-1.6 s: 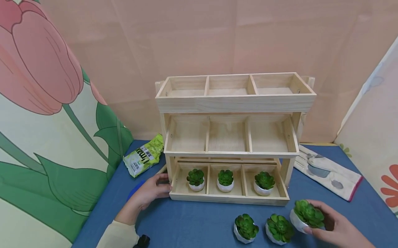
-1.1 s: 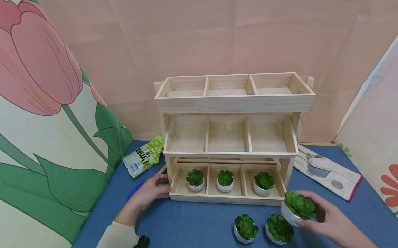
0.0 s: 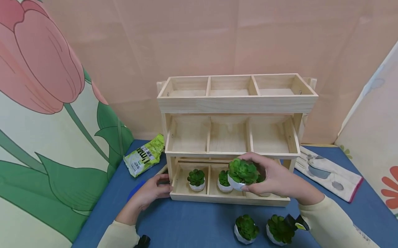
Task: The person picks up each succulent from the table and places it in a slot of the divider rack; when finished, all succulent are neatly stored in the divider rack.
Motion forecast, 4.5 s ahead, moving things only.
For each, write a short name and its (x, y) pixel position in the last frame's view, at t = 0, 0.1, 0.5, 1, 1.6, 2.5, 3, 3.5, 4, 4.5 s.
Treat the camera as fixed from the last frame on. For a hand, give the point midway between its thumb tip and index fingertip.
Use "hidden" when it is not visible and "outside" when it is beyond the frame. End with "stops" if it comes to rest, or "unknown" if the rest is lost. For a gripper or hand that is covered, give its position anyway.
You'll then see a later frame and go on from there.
green succulent in white pot: (243, 174) (236, 170) (220, 157) (197, 141) (182, 136) (179, 137) (179, 138) stops
right hand: (236, 175) (231, 171) (215, 158) (193, 144) (179, 136) (176, 138) (177, 138) (179, 138) (194, 140) (225, 154)

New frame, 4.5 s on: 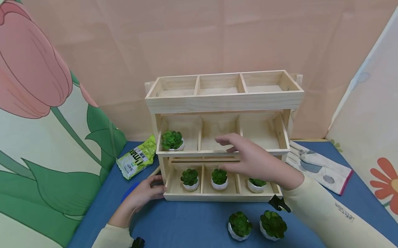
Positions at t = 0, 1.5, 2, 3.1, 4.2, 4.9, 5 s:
right hand: (215, 152) (280, 211) (275, 218) (268, 223) (270, 225) (272, 220) (272, 219)

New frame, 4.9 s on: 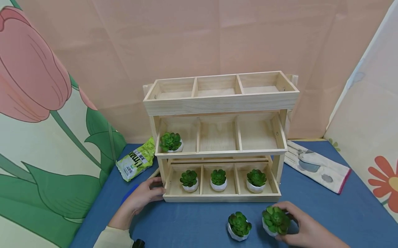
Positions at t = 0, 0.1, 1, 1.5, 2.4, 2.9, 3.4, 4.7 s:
green succulent in white pot: (275, 221) (276, 220) (271, 206) (264, 183) (249, 149) (239, 138) (227, 133) (210, 133)
right hand: (271, 220) (271, 218) (265, 205) (259, 184) (245, 152) (235, 142) (224, 137) (206, 135)

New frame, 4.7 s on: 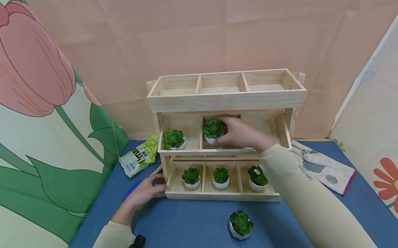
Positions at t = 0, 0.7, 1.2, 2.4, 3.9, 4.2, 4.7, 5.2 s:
green succulent in white pot: (213, 131) (212, 134) (211, 136) stops
right hand: (209, 133) (208, 136) (209, 137) (218, 133) (239, 152) (245, 168) (251, 189) (250, 206)

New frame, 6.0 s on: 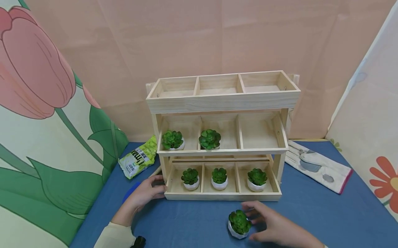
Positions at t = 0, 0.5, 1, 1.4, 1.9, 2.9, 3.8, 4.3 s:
green succulent in white pot: (239, 224) (239, 224) (239, 224) (238, 223) (237, 219) (241, 201) (250, 165) (256, 149)
right hand: (242, 218) (236, 222) (234, 224) (234, 223) (233, 220) (237, 202) (245, 169) (252, 152)

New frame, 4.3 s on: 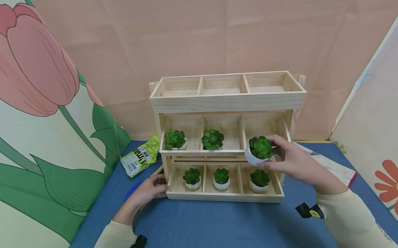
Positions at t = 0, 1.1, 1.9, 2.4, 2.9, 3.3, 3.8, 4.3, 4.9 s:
green succulent in white pot: (260, 150) (263, 127) (256, 126) (255, 127) (256, 132) (256, 132) (256, 134) (256, 137) (257, 139)
right hand: (255, 154) (258, 127) (251, 125) (250, 128) (251, 132) (251, 132) (254, 134) (258, 136) (271, 134)

